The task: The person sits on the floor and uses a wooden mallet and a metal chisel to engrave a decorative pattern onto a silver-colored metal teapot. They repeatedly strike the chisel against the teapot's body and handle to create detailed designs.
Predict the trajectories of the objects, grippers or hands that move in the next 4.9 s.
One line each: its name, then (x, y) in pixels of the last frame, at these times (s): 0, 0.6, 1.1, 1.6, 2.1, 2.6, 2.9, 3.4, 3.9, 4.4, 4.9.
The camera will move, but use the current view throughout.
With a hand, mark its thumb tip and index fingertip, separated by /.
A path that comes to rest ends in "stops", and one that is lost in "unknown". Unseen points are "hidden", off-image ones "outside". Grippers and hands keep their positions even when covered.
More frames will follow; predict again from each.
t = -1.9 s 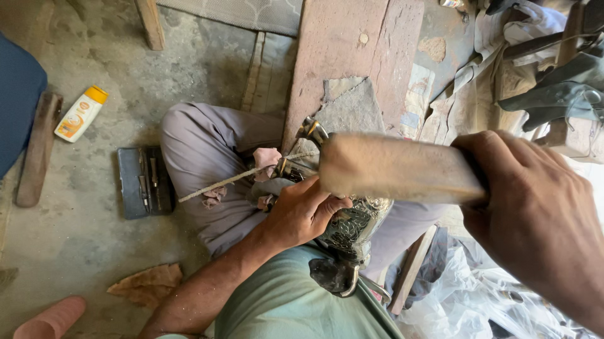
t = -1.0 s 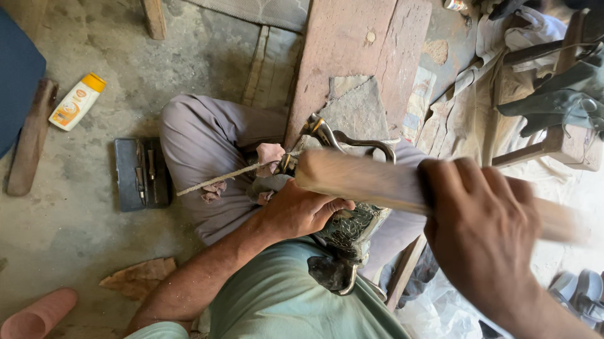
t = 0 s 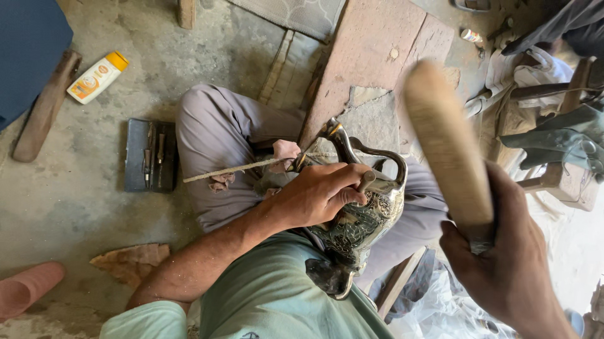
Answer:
wooden mallet: (460, 174) (427, 183) (457, 174) (451, 189) (430, 195) (441, 197) (429, 196) (428, 198) (423, 199) (411, 199) (420, 210)
metal chisel: (364, 183) (365, 187) (361, 187) (361, 192) (351, 195) (357, 196) hidden hidden hidden hidden hidden
left hand: (365, 201)/(372, 175) (364, 208)/(366, 190) (357, 206)/(365, 182) (359, 210)/(361, 190) (358, 207)/(360, 194) (359, 208)/(360, 194) (358, 206)/(362, 190) (355, 209)/(360, 194) (353, 211)/(358, 194) (344, 209)/(351, 199) (336, 210)/(345, 199)
right hand: (446, 232)/(484, 167) (445, 219)/(468, 163) (445, 218)/(472, 170) (450, 222)/(465, 170) (452, 209)/(449, 170) (462, 209)/(452, 174) (451, 209)/(447, 167) (453, 215)/(459, 169) (441, 218)/(443, 183) (438, 216)/(437, 177) (438, 225)/(438, 185)

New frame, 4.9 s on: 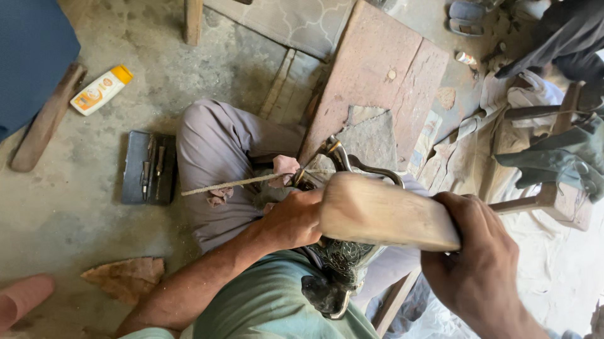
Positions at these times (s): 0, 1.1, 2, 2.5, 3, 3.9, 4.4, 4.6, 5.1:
wooden mallet: (415, 219) (412, 188) (403, 201) (428, 216) (417, 217) (415, 211) (393, 197) (400, 202) (398, 209)
metal chisel: hidden (339, 199) hidden hidden hidden hidden (336, 209) (337, 212) hidden
left hand: (333, 220)/(342, 209) (351, 211)/(343, 205) (344, 217)/(341, 209) (348, 216)/(345, 208) (350, 215)/(346, 199) (347, 217)/(344, 207) (342, 221)/(340, 209) (343, 223)/(343, 214) (330, 224)/(342, 209)
right hand: (432, 234)/(432, 196) (435, 206)/(422, 165) (429, 223)/(427, 181) (431, 231)/(428, 186) (436, 241)/(431, 192) (422, 222)/(422, 185) (423, 220)/(418, 187) (425, 219)/(422, 193) (427, 228)/(432, 196)

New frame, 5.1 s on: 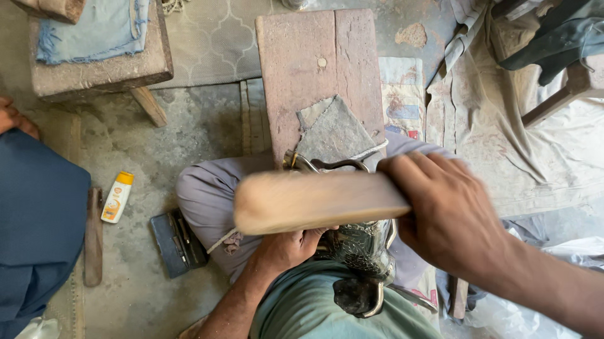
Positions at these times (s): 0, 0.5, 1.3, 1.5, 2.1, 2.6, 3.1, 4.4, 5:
wooden mallet: (359, 198) (389, 204) (473, 173) (431, 211) (432, 194) (436, 208) (444, 198) (358, 153) (367, 158)
metal chisel: hidden hidden (263, 206) (258, 210) (265, 247) (276, 260) (287, 196) (292, 205) hidden
left hand: (328, 228)/(332, 210) (327, 226)/(327, 209) (285, 211)/(275, 202) (272, 221)/(266, 211) (279, 255)/(264, 238) (275, 278)/(267, 268) (307, 212)/(294, 193) (308, 216)/(297, 204) (309, 214)/(296, 202)
right hand: (398, 202)/(382, 172) (422, 216)/(407, 181) (445, 200)/(470, 192) (415, 219)/(426, 211) (413, 217)/(416, 203) (418, 230)/(415, 216) (423, 219)/(436, 209) (397, 159)/(363, 116) (392, 164)/(355, 125)

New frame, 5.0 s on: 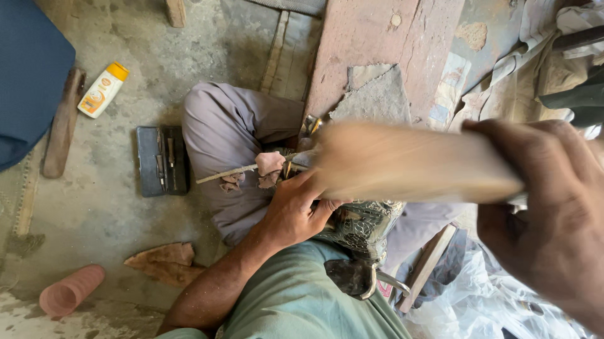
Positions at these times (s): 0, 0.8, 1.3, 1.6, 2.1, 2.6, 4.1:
wooden mallet: (462, 168) (442, 174) (477, 206) (517, 198) (547, 82) (493, 138) (488, 221)
metal chisel: hidden hidden hidden (348, 157) (362, 154) (360, 156) (367, 159)
left hand: (349, 200)/(341, 183) (344, 205)/(340, 189) (342, 204)/(340, 190) (362, 181)/(357, 157) (376, 182)/(361, 167) (373, 182)/(361, 169) (377, 193)/(375, 168)
right hand: (485, 183)/(471, 126) (482, 189)/(451, 136) (490, 195)/(475, 158) (544, 216)/(549, 169) (504, 162)/(531, 104) (509, 156)/(490, 135) (496, 243)/(513, 205)

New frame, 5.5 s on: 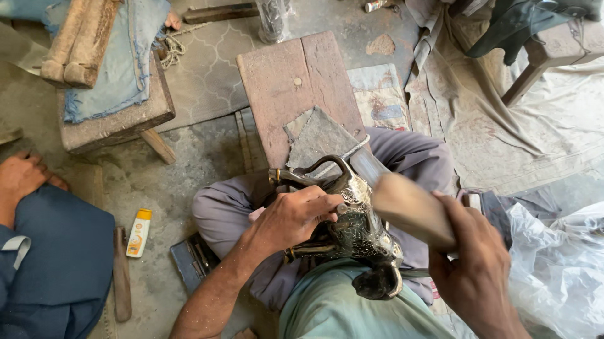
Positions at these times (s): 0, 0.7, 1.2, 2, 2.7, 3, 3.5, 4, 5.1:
wooden mallet: (432, 219) (450, 219) (451, 206) (440, 221) (438, 216) (440, 192) (442, 200) (447, 192) (451, 197)
left hand: (330, 216)/(345, 198) (332, 210)/(342, 192) (328, 210)/(349, 194) (328, 206)/(353, 196) (340, 208)/(344, 184) (341, 206)/(341, 183) (337, 209)/(350, 189) (339, 211)/(348, 186) (335, 212)/(349, 193)
right hand: (437, 240)/(445, 192) (438, 231)/(456, 194) (436, 227)/(447, 196) (452, 242)/(444, 203) (444, 234)/(438, 195) (461, 203)/(442, 176) (465, 214)/(453, 179) (453, 210)/(441, 170) (460, 207)/(448, 167)

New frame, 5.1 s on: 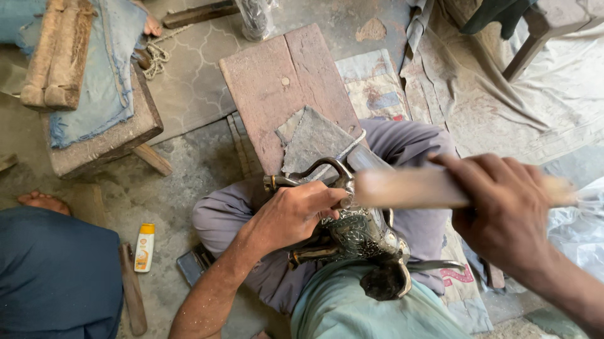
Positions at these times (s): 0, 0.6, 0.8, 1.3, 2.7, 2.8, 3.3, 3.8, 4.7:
wooden mallet: (453, 188) (452, 189) (449, 193) (444, 173) (438, 159) (436, 151) (435, 159) (439, 193) (379, 128)
metal chisel: (343, 201) (349, 200) (350, 202) (327, 181) (331, 188) (333, 184) (334, 184) (304, 181) (311, 193)
left hand: (333, 211)/(345, 192) (332, 209)/(353, 187) (331, 210)/(352, 190) (334, 199)/(327, 171) (337, 199)/(334, 179) (337, 201)/(334, 178) (341, 194)/(337, 178) (323, 187)/(308, 166) (323, 203)/(316, 185)
right hand: (463, 198)/(447, 157) (462, 206)/(455, 162) (462, 204)/(452, 167) (462, 178)/(444, 156) (457, 167)/(450, 149) (445, 161)/(438, 123) (451, 164)/(450, 147) (438, 204)/(432, 178) (410, 135)/(370, 103)

